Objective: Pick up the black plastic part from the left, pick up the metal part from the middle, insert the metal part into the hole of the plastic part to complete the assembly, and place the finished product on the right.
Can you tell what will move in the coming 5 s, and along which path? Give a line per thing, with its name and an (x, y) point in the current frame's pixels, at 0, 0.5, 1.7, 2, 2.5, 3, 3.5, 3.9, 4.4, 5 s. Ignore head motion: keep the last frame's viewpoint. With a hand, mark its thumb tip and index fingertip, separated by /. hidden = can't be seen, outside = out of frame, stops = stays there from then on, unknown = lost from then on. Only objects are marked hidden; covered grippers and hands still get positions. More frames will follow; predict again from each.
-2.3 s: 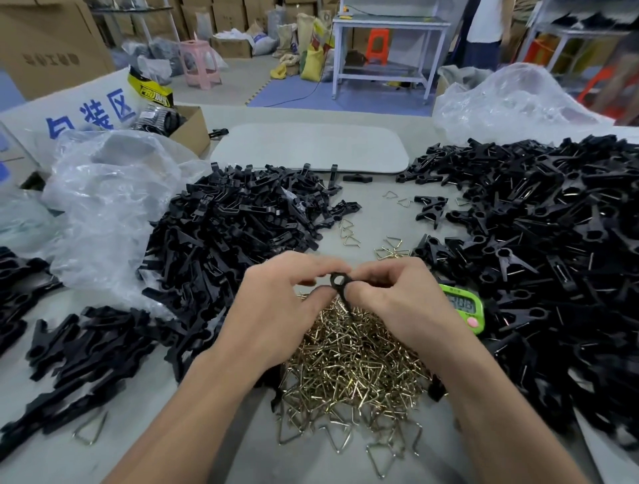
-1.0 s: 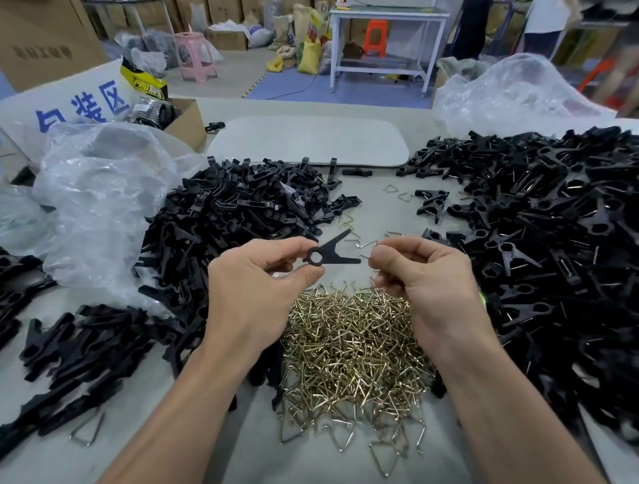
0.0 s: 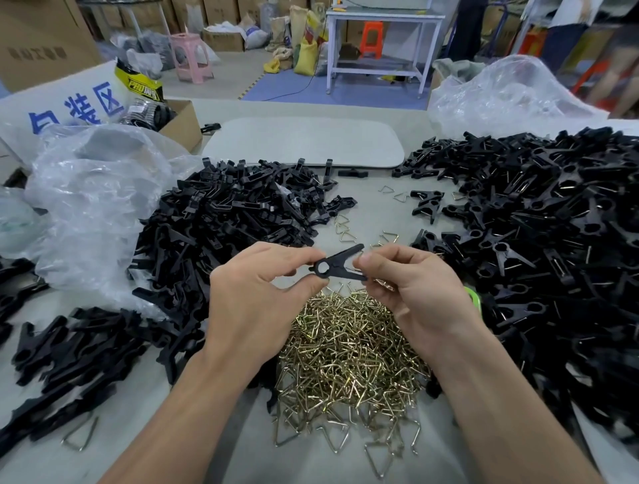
black plastic clip: (335, 265) (336, 262) (473, 169) hidden hidden hidden hidden hidden hidden hidden
triangular metal spring: (355, 265) (353, 262) (479, 173) hidden hidden hidden hidden hidden hidden hidden
black plastic clip half: hidden hidden hidden hidden (231, 248) (259, 253) (274, 236) (271, 239) (299, 269) (313, 270)
black plastic clip half: hidden hidden hidden hidden hidden (279, 305) (279, 305) (284, 297) (317, 264) (326, 274)
left hand: (325, 278)/(324, 245) (324, 276)/(320, 244) (233, 248)/(229, 210) (269, 274)/(256, 234) (253, 234)/(260, 219) (265, 260)/(273, 228) (278, 239)/(278, 226) (276, 241)/(273, 229) (308, 263)/(308, 238) (324, 275)/(323, 252)
right hand: (356, 264)/(362, 266) (360, 263)/(373, 267) (492, 180)/(430, 179) (341, 261)/(362, 199) (269, 351)/(261, 309) (306, 280)/(306, 244) (298, 296)/(291, 279) (287, 304)/(288, 300) (310, 285)/(317, 269) (328, 284)/(328, 291)

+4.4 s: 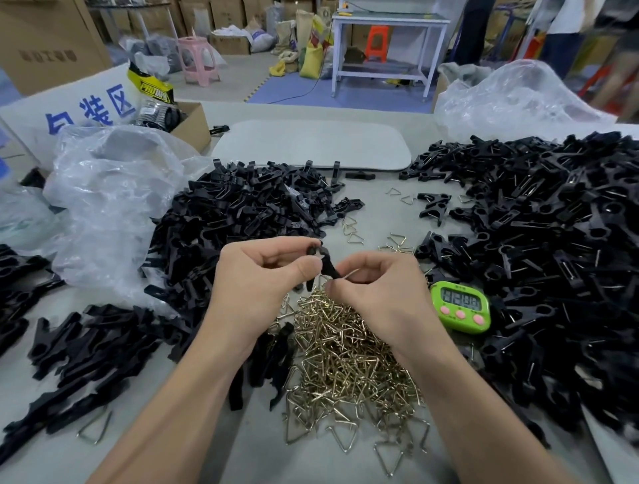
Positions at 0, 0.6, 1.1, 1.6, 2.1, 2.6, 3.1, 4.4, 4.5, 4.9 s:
black plastic clip half: (310, 269) (324, 270) (324, 282) (319, 286) (329, 288) (337, 282) (320, 233) (318, 236) stops
black plastic clip half: (327, 264) (337, 274) (337, 283) (325, 266) (335, 269) (342, 273) (320, 246) stops
triangular metal spring: hidden hidden hidden hidden hidden hidden (371, 259) (390, 261) (397, 260) (389, 275)
left hand: (319, 263)/(319, 238) (335, 275)/(334, 253) (341, 288)/(341, 264) (322, 267)/(327, 254) (331, 273)/(335, 244) (334, 263)/(341, 250) (309, 252)/(313, 223) (309, 254)/(307, 231) (309, 254)/(307, 231) (311, 254)/(313, 227)
right hand: (320, 286)/(328, 270) (338, 284)/(337, 291) (340, 316)/(338, 308) (348, 274)/(336, 267) (344, 277)/(348, 277) (337, 268)/(334, 272) (377, 258)/(374, 255) (370, 263)/(372, 268) (371, 273)/(379, 270) (366, 282)/(353, 274)

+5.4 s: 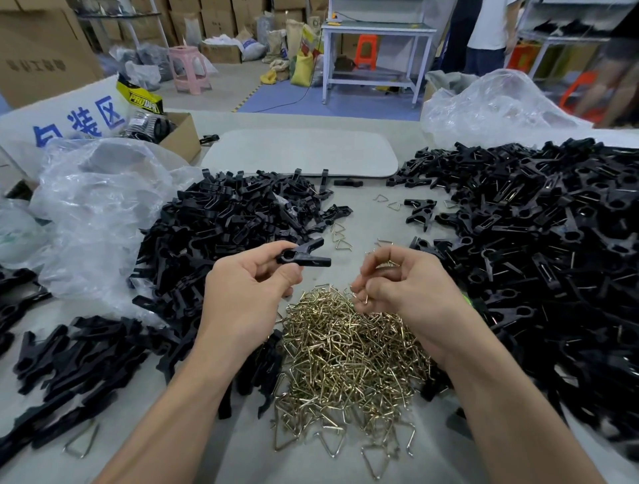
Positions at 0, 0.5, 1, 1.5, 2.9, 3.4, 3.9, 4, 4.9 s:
black plastic clip half: (305, 248) (334, 268) (336, 268) (339, 255) hidden hidden hidden hidden hidden
black plastic clip half: (306, 260) (332, 283) (335, 283) (334, 271) hidden hidden hidden hidden hidden
triangular metal spring: (365, 297) (354, 277) (348, 279) (346, 263) hidden hidden hidden hidden hidden
black plastic clip half: hidden hidden hidden hidden (308, 267) (308, 264) (260, 257) (260, 258) (319, 292)
black plastic clip half: hidden hidden hidden hidden hidden hidden (289, 291) (286, 300) (329, 292)
left hand: (298, 265)/(296, 241) (321, 286)/(336, 256) (325, 287)/(338, 255) (328, 277)/(331, 245) (306, 269)/(330, 250) (309, 275)/(314, 256) (247, 236)/(248, 225) (247, 235)/(250, 227) (321, 275)/(323, 260)
right hand: (373, 293)/(363, 280) (358, 279)/(383, 227) (345, 277)/(371, 227) (346, 257)/(307, 262) (299, 297)/(296, 272) (334, 263)/(323, 278) (280, 297)/(276, 280) (283, 304)/(279, 292) (327, 281)/(327, 268)

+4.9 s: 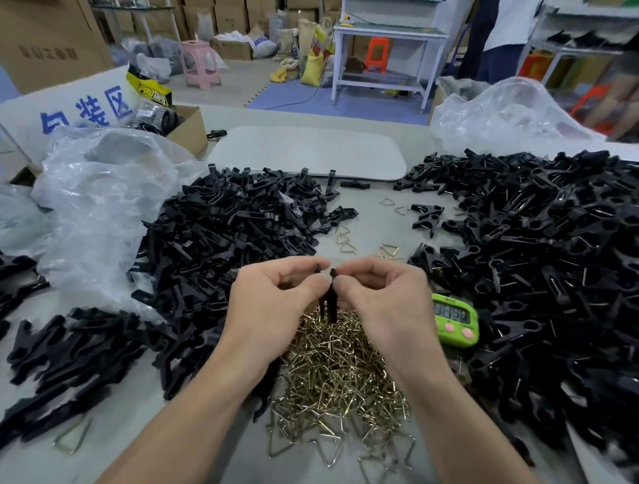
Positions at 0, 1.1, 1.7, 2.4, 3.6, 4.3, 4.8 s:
black plastic clip half: (321, 294) (298, 273) (309, 284) (324, 286) (301, 256) (323, 262) (335, 259)
black plastic clip half: (332, 295) (324, 288) (318, 271) (337, 296) (307, 267) (324, 278) (336, 273)
triangular metal spring: hidden hidden hidden hidden (350, 289) (361, 262) (351, 262)
left hand: (324, 277)/(327, 262) (293, 255)/(295, 243) (309, 270)/(312, 248) (323, 294)/(353, 262) (297, 262)/(295, 236) (317, 280)/(317, 250) (329, 284)/(322, 249)
right hand: (330, 283)/(331, 271) (313, 285)/(331, 296) (324, 280)/(324, 277) (332, 300)/(327, 306) (349, 295)/(354, 292) (366, 264)/(367, 263) (357, 267)/(349, 268)

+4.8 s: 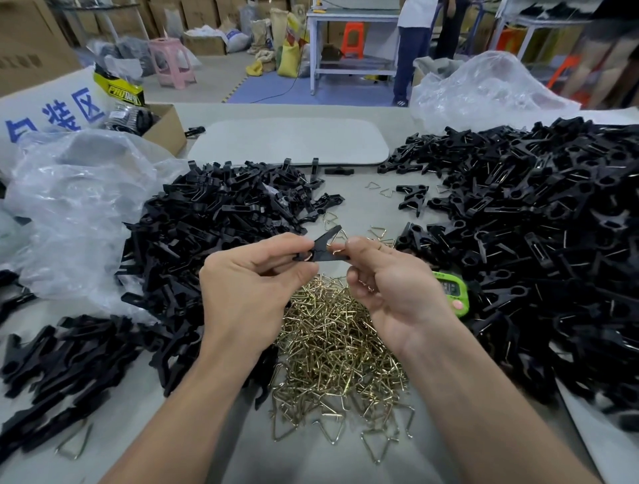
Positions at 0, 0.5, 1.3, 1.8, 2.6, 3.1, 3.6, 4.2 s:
black plastic clip half: (321, 242) (320, 243) (333, 251) (337, 247) (346, 249) hidden hidden hidden
black plastic clip half: (323, 255) (322, 258) (331, 271) (333, 265) (337, 263) hidden hidden hidden
triangular metal spring: (338, 245) (337, 248) (345, 260) (348, 256) hidden hidden hidden hidden
black plastic clip half: hidden hidden hidden hidden hidden hidden (222, 227) (295, 243)
left hand: (318, 267)/(307, 233) (315, 268)/(310, 236) (315, 268)/(313, 236) (318, 262)/(318, 235) (252, 231)/(245, 203) (279, 296)/(296, 282) (237, 225)/(234, 213) (287, 263)/(284, 242)
right hand: (345, 248)/(337, 251) (344, 256)/(319, 254) (338, 270)/(290, 256) (343, 261)/(293, 240) (340, 269)/(328, 257) (316, 267)/(316, 241) (258, 275)/(273, 270) (303, 270)/(313, 263)

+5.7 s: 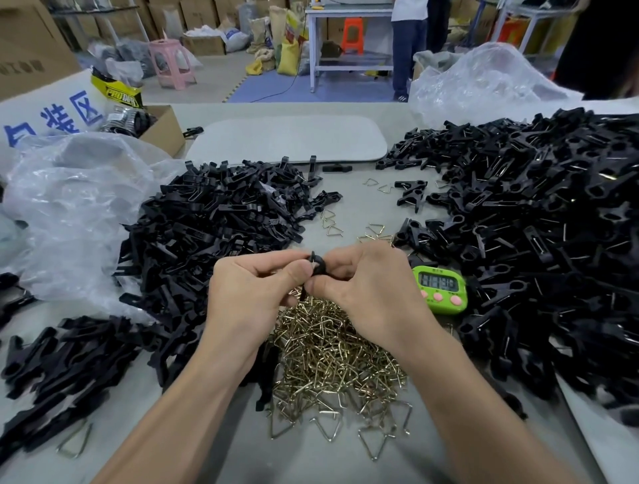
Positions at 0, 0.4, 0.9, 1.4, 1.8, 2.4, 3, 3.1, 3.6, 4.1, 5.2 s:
black plastic clip half: (310, 263) (308, 275) (310, 272) (268, 225) (273, 233) (280, 242) (282, 244) (286, 242) (310, 244) (314, 246) (324, 245)
black plastic clip half: (319, 265) (321, 269) (322, 284) (275, 237) (279, 244) (287, 253) (287, 255) (290, 256) (313, 259) (315, 261) (325, 262)
triangular metal spring: hidden hidden hidden hidden hidden (316, 276) (337, 261) (337, 251) (327, 247) (329, 251) (338, 253)
left hand: (309, 265)/(312, 251) (303, 284)/(335, 237) (311, 288)/(322, 254) (273, 242)/(270, 226) (273, 245)/(272, 228) (289, 250)/(291, 233) (287, 253)/(290, 235) (287, 257)/(290, 237) (305, 266)/(302, 234) (307, 266)/(305, 236) (316, 267)/(310, 235)
right hand: (302, 281)/(307, 282) (305, 290)/(314, 296) (318, 291)/(327, 298) (347, 245)/(337, 239) (329, 273)/(330, 285) (317, 281)/(324, 279) (341, 264)/(342, 260) (342, 256)/(345, 256) (330, 252)/(336, 253) (333, 254)/(330, 256) (336, 260)/(340, 257)

